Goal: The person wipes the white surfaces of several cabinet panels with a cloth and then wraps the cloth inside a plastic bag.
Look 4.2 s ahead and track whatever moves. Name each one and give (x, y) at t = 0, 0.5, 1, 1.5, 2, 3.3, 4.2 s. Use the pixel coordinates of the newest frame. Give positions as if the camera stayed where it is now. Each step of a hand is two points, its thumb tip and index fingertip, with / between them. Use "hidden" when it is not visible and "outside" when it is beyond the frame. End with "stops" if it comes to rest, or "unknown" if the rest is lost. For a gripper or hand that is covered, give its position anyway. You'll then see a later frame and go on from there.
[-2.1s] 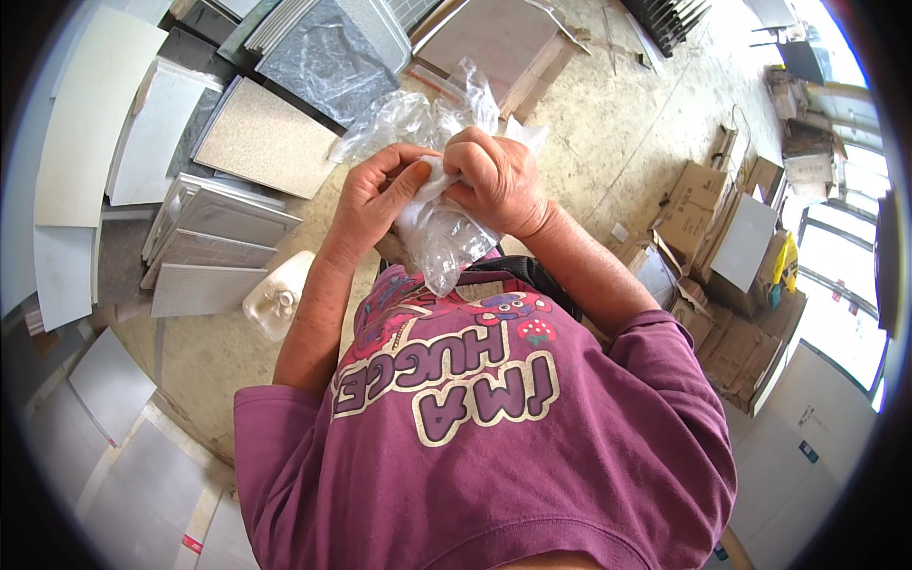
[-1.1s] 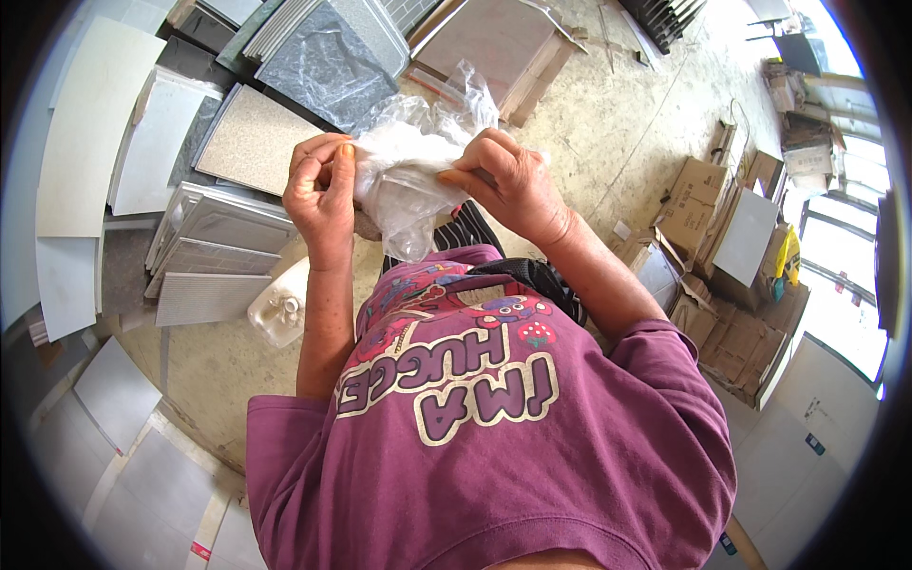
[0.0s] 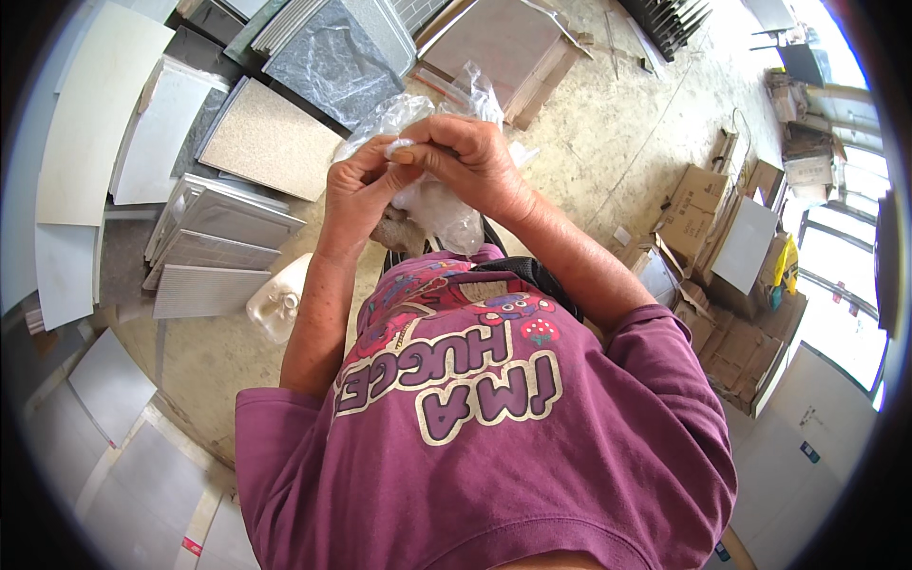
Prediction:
grey-brown cloth: (399, 235) (377, 212) (384, 217) (388, 227) (400, 238) (392, 236) (410, 233)
knotted white translucent plastic bag: (439, 204) (405, 167) (407, 167) (431, 181) (455, 198) (366, 164) (361, 176)
left hand: (413, 162)/(411, 137) (356, 129)/(368, 125) (351, 136)/(366, 131) (407, 144)/(415, 152) (432, 177)/(428, 184) (396, 180)/(397, 170) (396, 191)/(392, 178)
right hand: (403, 155)/(400, 143) (430, 151)/(427, 132) (439, 160)/(434, 146) (454, 157)/(456, 158) (431, 149)/(421, 139) (413, 183)/(420, 175) (413, 194)/(407, 164)

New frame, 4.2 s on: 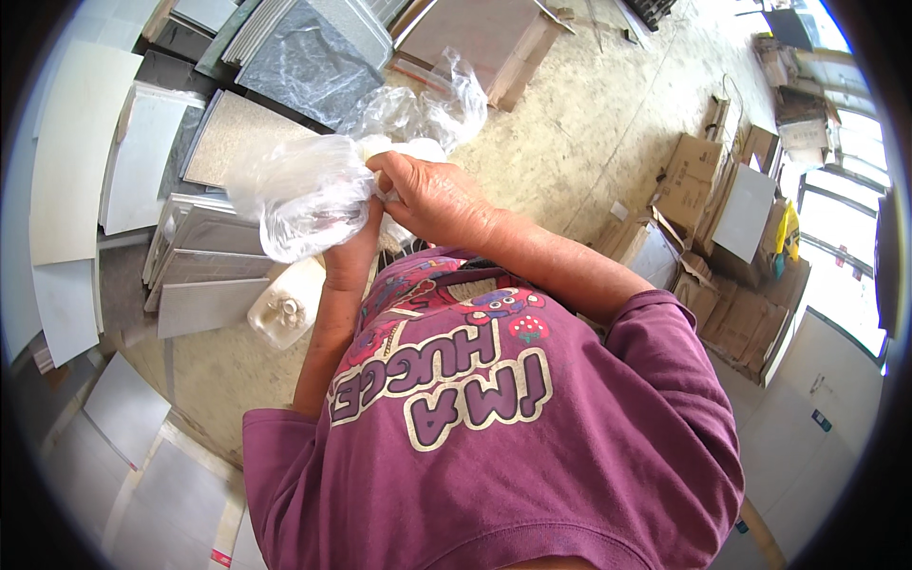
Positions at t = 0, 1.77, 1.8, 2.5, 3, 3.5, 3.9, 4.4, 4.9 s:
grey-brown cloth: (392, 237) (483, 201) (487, 200) (469, 192) (421, 167) (411, 160) (405, 156) (403, 157) (416, 164)
knotted white translucent plastic bag: (335, 185) (455, 162) (460, 162) (435, 162) (391, 156) (392, 150) (386, 147) (384, 148) (395, 155)
long clear plastic wrap: (385, 114) (385, 114) (385, 114) (385, 114) (385, 114) (385, 114) (385, 114) (375, 118) (400, 125)
off-white translucent plastic bag: (453, 100) (453, 100) (453, 100) (453, 100) (453, 100) (453, 100) (438, 87) (425, 80) (435, 77)
left hand: (374, 196)/(367, 182) (491, 167)/(494, 152) (497, 170)/(499, 153) (469, 162)/(454, 154) (409, 147)/(404, 151) (408, 144)/(402, 146) (395, 142)/(392, 147) (394, 146)/(390, 149) (407, 150)/(404, 155)
right hand: (388, 199)/(378, 169) (522, 155)/(523, 151) (523, 156)/(524, 151) (498, 123)/(492, 121) (461, 132)/(455, 124) (449, 138)/(443, 130) (439, 140)/(440, 132) (419, 113)/(414, 109) (469, 124)/(468, 124)

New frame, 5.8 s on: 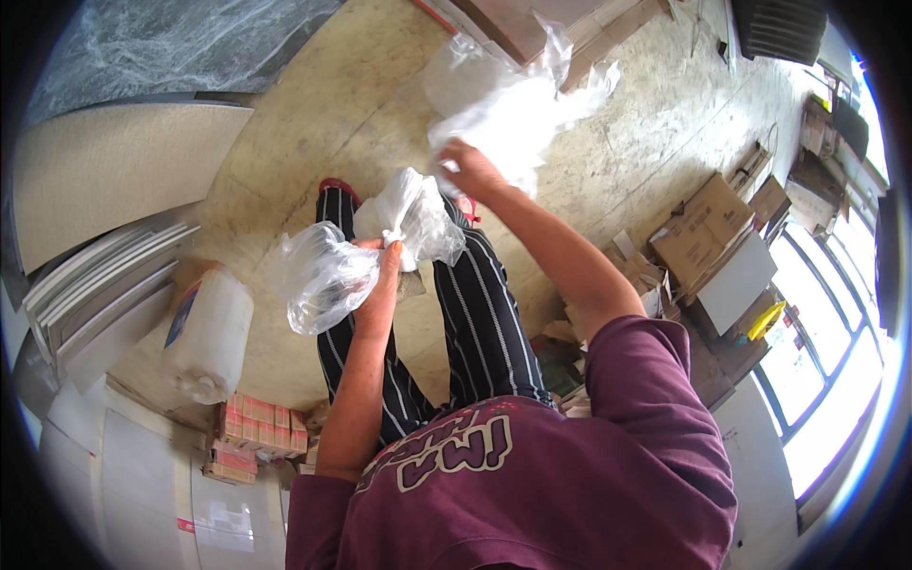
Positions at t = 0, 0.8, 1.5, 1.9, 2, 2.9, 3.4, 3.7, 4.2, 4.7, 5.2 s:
grey-brown cloth: (409, 284) (377, 259) (396, 258) (403, 272) (405, 278) (385, 290) hidden hidden hidden hidden hidden
knotted white translucent plastic bag: (373, 245) (344, 223) (368, 217) (372, 232) (374, 238) (357, 259) (301, 261) (283, 268) (278, 259) (280, 281) (230, 260)
long clear plastic wrap: (492, 121) (411, 99) (436, 99) (447, 86) (470, 82) (371, 129) (351, 170) (365, 199) (345, 174) (365, 254) (321, 253)
off-white translucent plastic bag: (549, 83) (511, 94) (517, 90) (524, 68) (551, 71) (530, 103) (435, 84) stops
left hand: (396, 245)/(386, 245) (359, 226)/(343, 228) (382, 223)/(367, 224) (390, 235)/(378, 236) (394, 241)/(381, 243) (366, 247)/(358, 247) (316, 246)/(314, 226) (328, 263)/(332, 240) (364, 250)/(338, 215) (295, 270)/(304, 217) (264, 269)/(283, 229)
right hand: (449, 164)/(445, 157) (448, 102)/(459, 90) (492, 129)/(488, 125) (512, 102)/(516, 96) (548, 98)/(550, 91) (403, 202)/(399, 170) (384, 249)/(374, 230) (361, 266)/(347, 232) (422, 254)/(391, 195) (415, 187)/(361, 218) (419, 256)/(411, 238)

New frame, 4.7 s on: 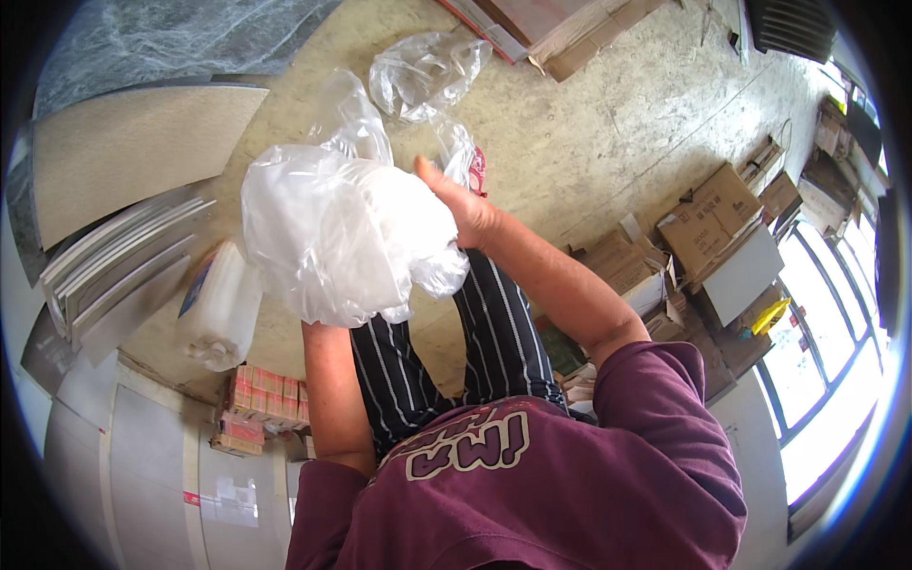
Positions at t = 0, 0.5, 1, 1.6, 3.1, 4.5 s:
knotted white translucent plastic bag: (292, 242) (246, 227) (318, 226) (242, 198) (635, 380) hidden
long clear plastic wrap: (370, 221) (330, 220) (391, 219) (321, 187) (670, 360) (807, 419)
left hand: (306, 231)/(316, 186) (277, 234)/(296, 198) (311, 223)/(327, 196) (281, 195)/(297, 174) (624, 407)/(678, 323) unknown
right hand: (415, 158)/(367, 186) (420, 223)/(414, 207) (404, 143)/(390, 125) (460, 77)/(459, 72) (711, 438)/(692, 428) (816, 457)/(805, 450)

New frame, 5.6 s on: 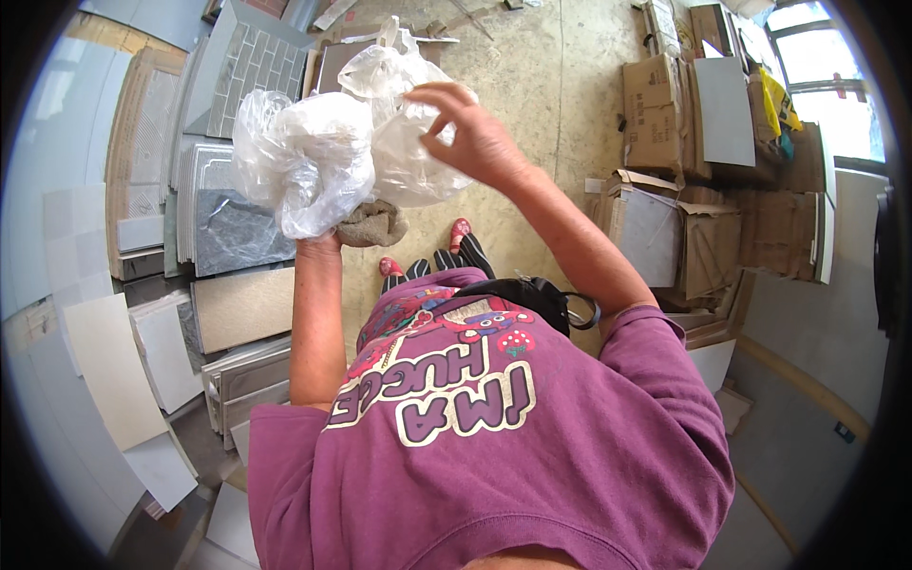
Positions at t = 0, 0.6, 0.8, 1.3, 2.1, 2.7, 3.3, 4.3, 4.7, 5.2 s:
grey-brown cloth: (372, 224) (365, 234) (361, 238) (418, 229) (442, 190) (432, 102) (491, 52) outside (520, 3) (530, 20)
knotted white translucent plastic bag: (268, 150) (258, 165) (262, 159) (327, 135) (372, 90) (399, 25) (438, 9) (530, 1) (493, 8) outside
long clear plastic wrap: (325, 157) (319, 173) (327, 166) (389, 150) (433, 108) (458, 41) outside outside outside outside
off-white translucent plastic bag: (410, 121) (417, 102) (429, 94) (465, 99) (496, 118) (492, 57) outside outside outside outside
left hand: (291, 164)/(305, 137) (271, 176)/(302, 145) (284, 171)/(313, 148) (343, 143)/(380, 120) (382, 111)/(417, 95) (424, 45)/(434, 37) (493, 14)/(486, 16) (563, 3)/outside (536, 3)/outside outside
right hand: (430, 134)/(416, 105) (428, 127)/(439, 122) (442, 122)/(439, 114) (450, 138)/(448, 116) (512, 124)/(505, 101) (509, 75)/(512, 76) outside outside outside outside

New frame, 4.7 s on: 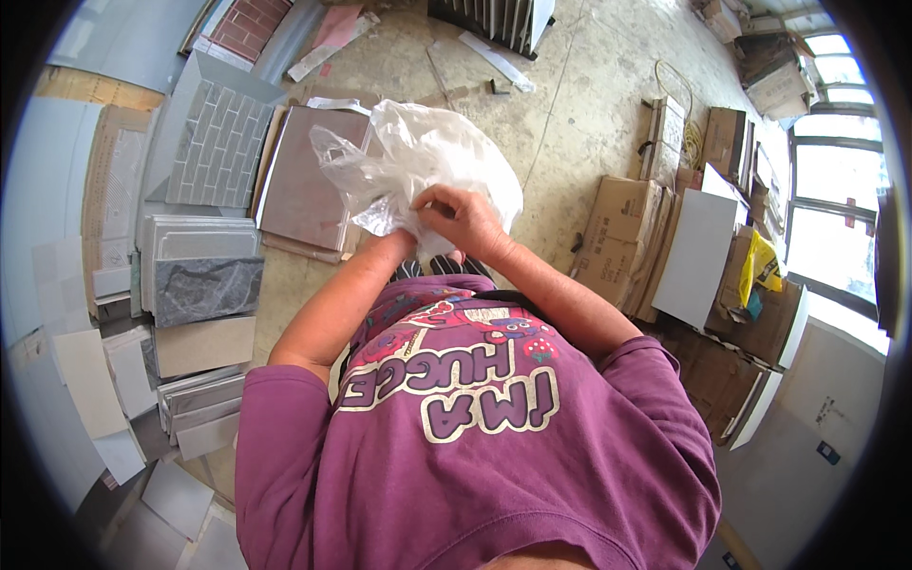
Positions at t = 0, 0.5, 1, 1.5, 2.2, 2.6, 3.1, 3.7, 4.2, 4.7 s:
grey-brown cloth: (405, 227) (422, 236) (416, 247) (387, 218) (370, 216) (388, 175) (376, 181) (401, 231) (417, 230) (435, 211)
knotted white translucent plastic bag: (388, 207) (394, 194) (421, 185) (433, 184) (499, 161) (479, 176) (468, 173) (494, 177) (480, 186) hidden
long clear plastic wrap: (392, 171) (400, 166) (394, 162) (390, 155) (422, 124) (450, 148) (446, 146) (463, 158) (457, 161) hidden
off-white translucent plastic bag: (456, 157) (459, 139) (447, 149) (445, 125) (465, 126) (458, 115) (450, 116) (468, 120) (464, 123) (490, 163)
left hand: (444, 200)/(448, 180) (435, 184)/(431, 165) (442, 198)/(440, 185) (468, 190)/(468, 174) (379, 136)/(378, 122) (449, 178)/(454, 166) (449, 182)/(447, 180) (409, 167)/(411, 152) (444, 165)/(435, 159) (492, 243)/(485, 240)
right hand: (428, 214)/(424, 206) (452, 202)/(454, 153) (458, 209)/(463, 170) (452, 190)/(472, 155) (487, 166)/(492, 134) (472, 160)/(477, 133) (468, 170)/(470, 135) (490, 159)/(484, 146) (477, 168)/(472, 153) (535, 151)/(515, 142)

